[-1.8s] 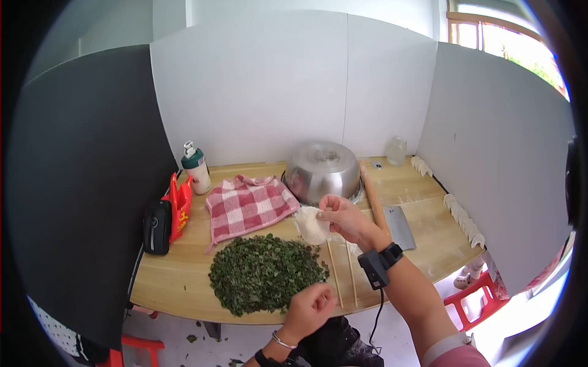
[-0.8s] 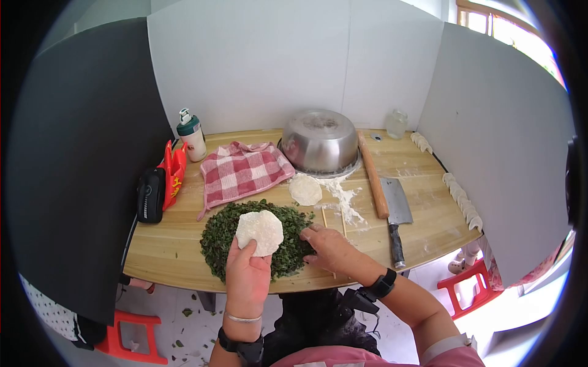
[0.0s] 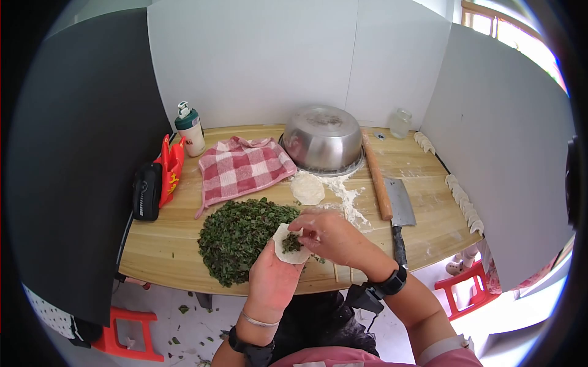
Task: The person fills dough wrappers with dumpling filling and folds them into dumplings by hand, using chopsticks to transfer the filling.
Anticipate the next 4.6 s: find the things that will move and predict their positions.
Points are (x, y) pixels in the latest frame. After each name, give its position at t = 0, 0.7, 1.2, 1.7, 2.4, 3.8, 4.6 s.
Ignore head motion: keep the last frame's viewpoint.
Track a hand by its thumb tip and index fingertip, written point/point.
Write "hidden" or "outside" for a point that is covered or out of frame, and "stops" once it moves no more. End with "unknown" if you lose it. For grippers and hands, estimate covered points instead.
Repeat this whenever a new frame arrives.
round dough wrapper: (290, 245) (279, 241) (270, 243) (270, 244) (298, 257) (304, 259) (301, 265)
pinch of chopped green filling: (291, 243) (278, 241) (269, 244) (269, 245) (299, 256) hidden (300, 265)
left hand: (273, 237)/(292, 224) (265, 240)/(275, 224) (248, 242)/(263, 226) (248, 243)/(263, 227) (276, 250)/(297, 236) (292, 259)/(293, 248) (297, 267)/(295, 254)
right hand: (304, 239)/(297, 234) (329, 235)/(323, 229) (327, 245)/(328, 240) (324, 257)/(326, 252) (306, 246)/(302, 243) (320, 262)/(326, 243) (324, 280)/(329, 273)

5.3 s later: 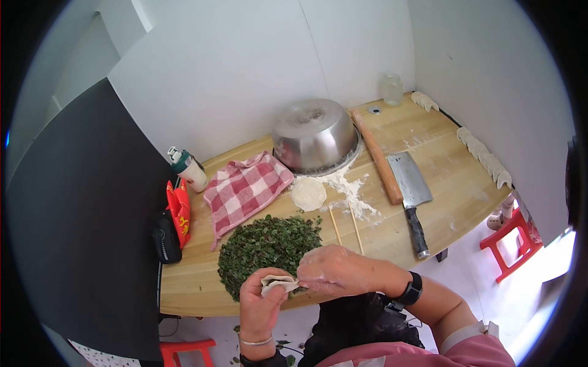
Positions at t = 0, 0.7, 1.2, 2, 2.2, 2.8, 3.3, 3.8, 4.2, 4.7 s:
round dough wrapper: (279, 284) (298, 263) (298, 263) (295, 265) (298, 264) (304, 257) (305, 259) (311, 253) (315, 250) (316, 249)
left hand: (281, 285)/(279, 274) (303, 268)/(303, 255) (298, 265)/(299, 253) (303, 265)/(302, 256) (305, 265)/(304, 256) (304, 259)/(301, 249) (307, 259)/(305, 251) (297, 254)/(299, 249) (305, 255)/(294, 248) (303, 262)/(294, 267)
right hand: (304, 288)/(311, 280) (315, 271)/(325, 259) (312, 263)/(319, 254) (314, 264)/(314, 251) (316, 268)/(312, 256) (313, 256)/(316, 248) (315, 254)/(315, 249) (310, 253)/(304, 221) (314, 255)/(307, 251) (313, 254)/(308, 248)

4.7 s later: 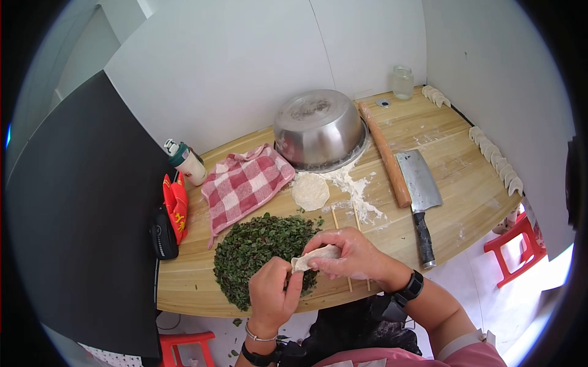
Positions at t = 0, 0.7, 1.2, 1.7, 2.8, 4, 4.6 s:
round dough wrapper: (314, 258) (319, 264) (318, 267) (319, 270) (313, 270) (320, 287) (321, 280)
left hand: (300, 271)/(290, 276) (309, 277)/(294, 280) (307, 282)/(291, 284) (308, 279)/(295, 280) (304, 272)/(291, 284) (306, 262)/(299, 275) (305, 261)/(298, 276)
right hand: (310, 264)/(306, 256) (313, 274)/(306, 265) (313, 276)/(305, 269) (312, 281)/(306, 271) (309, 273)/(304, 262) (312, 290)/(312, 292) (309, 278)/(310, 283)

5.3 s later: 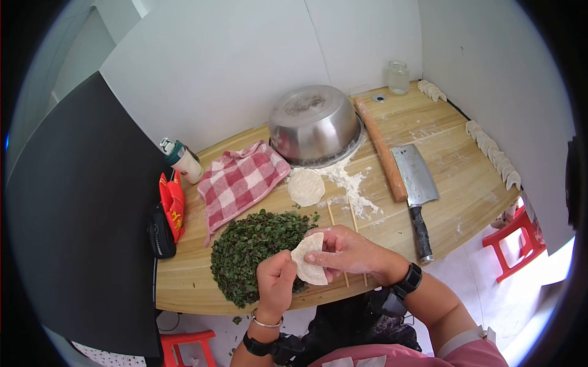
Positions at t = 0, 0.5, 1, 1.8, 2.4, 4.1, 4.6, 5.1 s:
round dough wrapper: (309, 259) (310, 259) (307, 258) (304, 248) (301, 245) hidden hidden (442, 100)
left hand: (296, 259)/(288, 275) (287, 259)/(290, 273) (290, 259)/(291, 273) (290, 254)/(287, 271) (285, 256)/(286, 273) unknown
right hand: (305, 257)/(302, 259) (306, 258)/(305, 259) (305, 258)/(303, 257) (310, 238)/(302, 243) (309, 255)/(307, 235) unknown

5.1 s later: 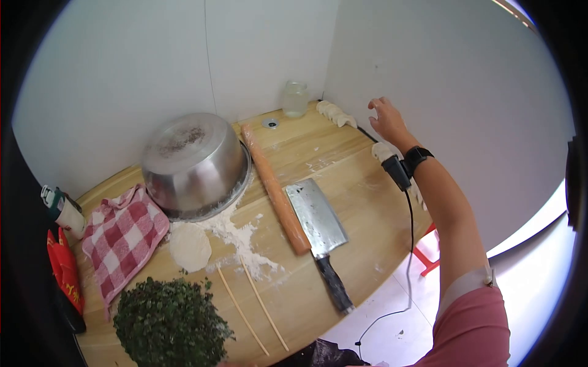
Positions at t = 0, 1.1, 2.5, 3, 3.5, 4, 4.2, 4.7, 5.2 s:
round dough wrapper: (190, 247) (190, 247) (188, 226) (181, 221) (172, 322) (183, 350) (179, 360) (163, 362) (163, 346)

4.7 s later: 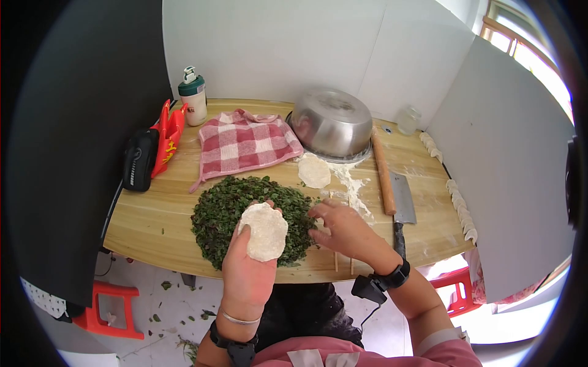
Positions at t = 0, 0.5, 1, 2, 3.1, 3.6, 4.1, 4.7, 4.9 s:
round dough wrapper: (263, 232) (299, 208) (284, 235) (289, 237) (272, 231) (283, 238) (288, 239) (284, 229) (285, 225)
pinch of chopped green filling: hidden hidden hidden (291, 236) (271, 232) (282, 238) (286, 241) (283, 230) (285, 229)
left hand: (250, 226)/(260, 204) (271, 231)/(291, 216) (260, 229)/(284, 211) (257, 226)/(293, 213) (236, 225)/(266, 209) (247, 230)/(278, 215) (255, 230)/(287, 214) (243, 225)/(287, 208) (248, 229)/(283, 208)
right hand: (311, 237)/(312, 219) (306, 217)/(307, 206) (317, 240)/(316, 218) (305, 235)/(297, 227) (320, 244)/(319, 238) (316, 228)/(314, 224) (299, 233)/(295, 227) (299, 264)/(299, 253) (301, 251)/(303, 242)

